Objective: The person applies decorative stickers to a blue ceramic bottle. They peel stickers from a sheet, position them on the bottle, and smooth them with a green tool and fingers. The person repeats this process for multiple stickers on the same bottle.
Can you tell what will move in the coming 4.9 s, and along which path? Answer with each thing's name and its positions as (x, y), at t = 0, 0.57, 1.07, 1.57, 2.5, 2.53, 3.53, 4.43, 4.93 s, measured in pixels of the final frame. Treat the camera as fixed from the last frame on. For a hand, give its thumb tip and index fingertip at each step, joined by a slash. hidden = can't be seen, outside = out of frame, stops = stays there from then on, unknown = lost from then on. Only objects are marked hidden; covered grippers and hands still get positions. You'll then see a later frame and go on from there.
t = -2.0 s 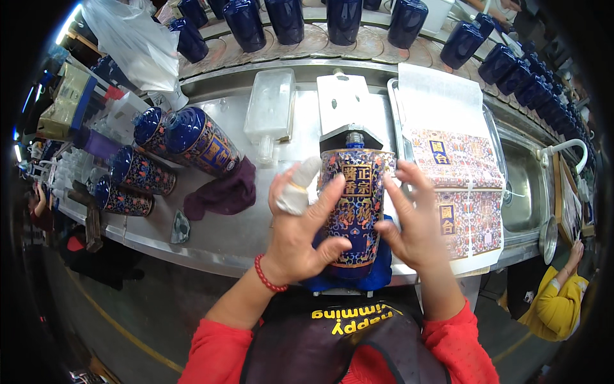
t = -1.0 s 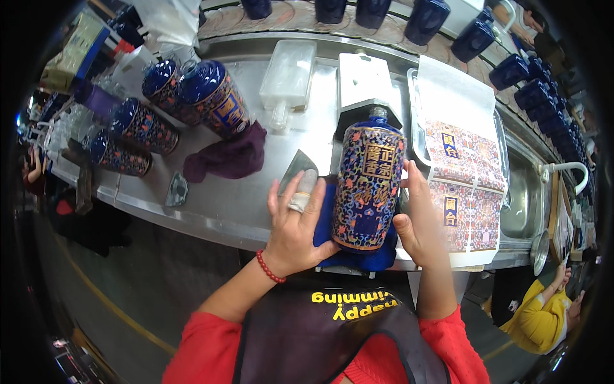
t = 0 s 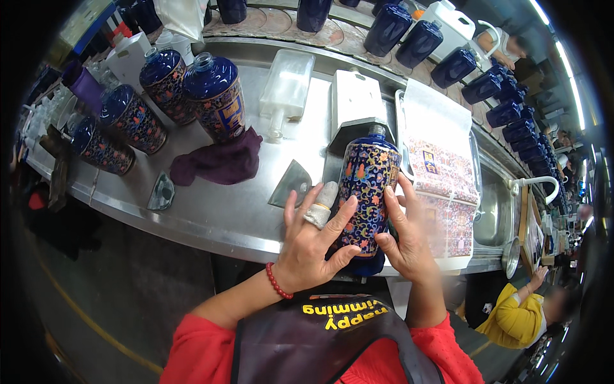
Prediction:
blue ceramic bottle with floral decal: (367, 192) (368, 192) (365, 193) (362, 186) (359, 178) stops
left hand: (360, 251)/(354, 201) (369, 246)/(362, 188) (366, 245)/(357, 183) (333, 275)/(328, 219) (329, 276)/(326, 220) (328, 276)/(326, 221) (340, 294)/(333, 224) (349, 291)/(355, 244) (335, 256)/(323, 199)
right hand: (370, 236)/(382, 189) (380, 213)/(391, 167) (380, 208)/(392, 160) (372, 244)/(384, 198) (367, 247)/(370, 198) (366, 246)/(370, 198) (365, 244)/(371, 196) (379, 190)/(370, 142) (382, 192)/(385, 138)

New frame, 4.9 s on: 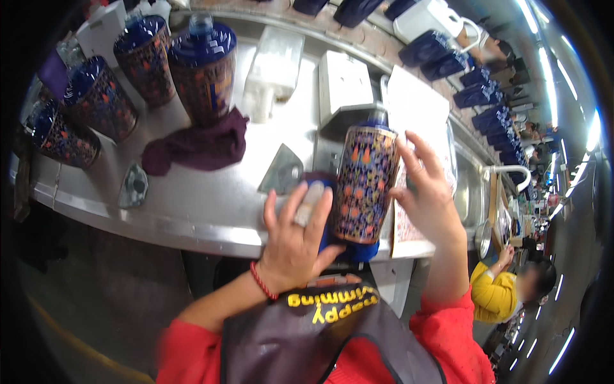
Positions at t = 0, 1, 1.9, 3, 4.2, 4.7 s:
green scraper: (388, 246) (388, 246) (388, 246) hidden (400, 241) hidden
left hand: (339, 250)/(333, 198) (349, 267)/(343, 218) (350, 264)/(358, 228) (359, 273)/(360, 236) (338, 258)/(344, 228) (338, 256)/(345, 228)
right hand: (387, 190)/(395, 141) (358, 259)/(361, 235) (361, 260)/(362, 235) (380, 175)/(381, 163) (398, 243)/(403, 227) (380, 250)/(361, 233)

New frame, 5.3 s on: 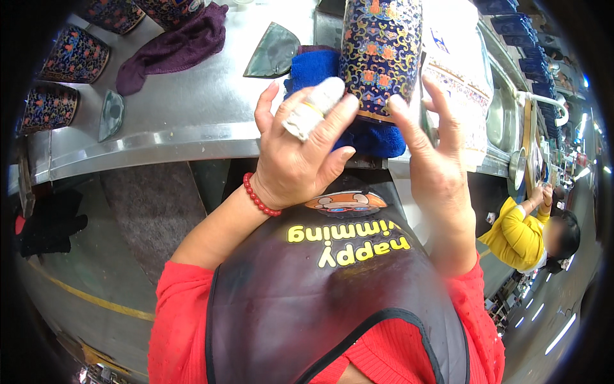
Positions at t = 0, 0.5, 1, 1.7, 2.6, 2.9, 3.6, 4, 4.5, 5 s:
left hand: (353, 147)/(352, 97) (362, 149)/(355, 84) (383, 80)/(367, 17) (384, 40)/outside (389, 41)/outside (389, 42)/outside (393, 44)/outside (399, 42)/outside (401, 40)/outside (397, 33)/outside
right hand: (410, 141)/(382, 103) (414, 132)/(387, 89) (429, 75)/(403, 23) (423, 45)/outside (425, 38)/outside (426, 35)/outside (432, 40)/(411, 5) (434, 43)/(412, 7) (433, 47)/(409, 4) (433, 51)/(412, 6)

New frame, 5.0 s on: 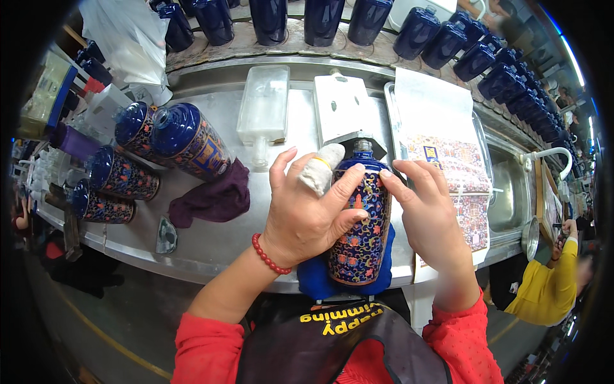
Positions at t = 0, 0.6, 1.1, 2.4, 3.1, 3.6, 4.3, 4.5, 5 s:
left hand: (366, 216)/(358, 168) (359, 241)/(355, 192) (370, 244)/(360, 193) (367, 235)/(355, 193) (367, 235)/(355, 189) (367, 233)/(356, 182) (360, 231)/(346, 177) (362, 233)/(349, 177) (363, 243)/(355, 193)
right hand: (409, 202)/(385, 173) (404, 209)/(376, 180) (408, 207)/(382, 177) (409, 208)/(383, 179) (407, 209)/(379, 178) (407, 205)/(380, 178) (402, 206)/(376, 181) (398, 207)/(376, 183) (402, 207)/(371, 178)

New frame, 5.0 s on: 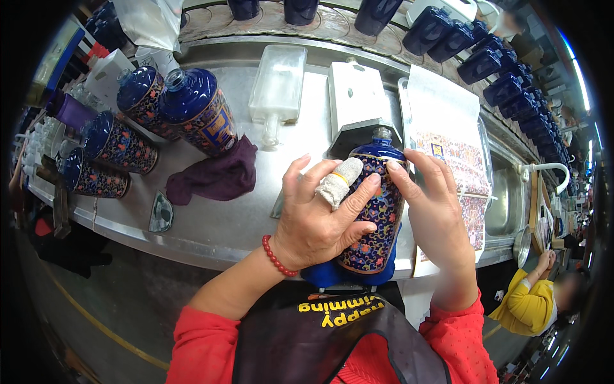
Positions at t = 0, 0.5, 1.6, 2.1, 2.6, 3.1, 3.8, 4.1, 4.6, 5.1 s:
left hand: (377, 229)/(370, 179) (377, 228)/(372, 178) (370, 240)/(361, 177) (369, 264)/(361, 193) (363, 286)/(356, 214) (358, 295)/(355, 232) (357, 301)/(357, 246) (356, 300)/(354, 244) (361, 291)/(353, 229) (365, 285)/(370, 238)
right hand: (412, 197)/(388, 165) (410, 193)/(388, 159) (409, 209)/(385, 178) (408, 221)/(383, 192) (406, 239)/(381, 212) (394, 264)/(369, 246) (393, 267)/(370, 249) (395, 266)/(371, 249) (399, 257)/(374, 234) (401, 241)/(378, 217)

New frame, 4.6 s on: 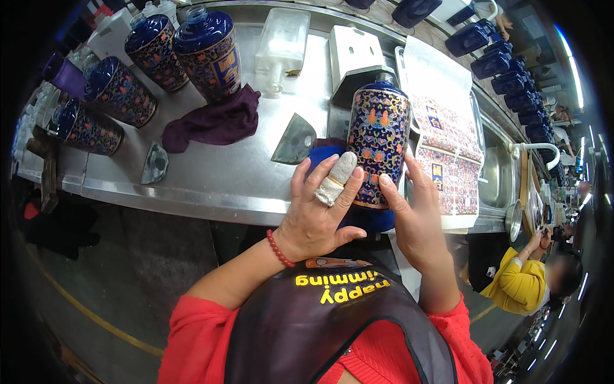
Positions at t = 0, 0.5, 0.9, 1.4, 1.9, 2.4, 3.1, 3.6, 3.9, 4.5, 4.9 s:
left hand: (368, 235)/(358, 168) (373, 227)/(376, 177) (374, 229)/(375, 178) (374, 229)/(377, 180) (361, 236)/(357, 181) (360, 233)/(359, 184) (360, 233)/(359, 184) (357, 239)/(354, 186) (363, 243)/(356, 187) (370, 245)/(367, 190) (370, 243)/(367, 193)
right hand: (403, 203)/(380, 174) (405, 184)/(384, 155) (404, 181)/(384, 151) (402, 182)/(382, 153) (402, 202)/(378, 177) (401, 206)/(377, 179) (404, 200)/(384, 171) (397, 218)/(378, 196) (393, 222)/(375, 201) (402, 207)/(386, 181) (405, 189)/(385, 158)

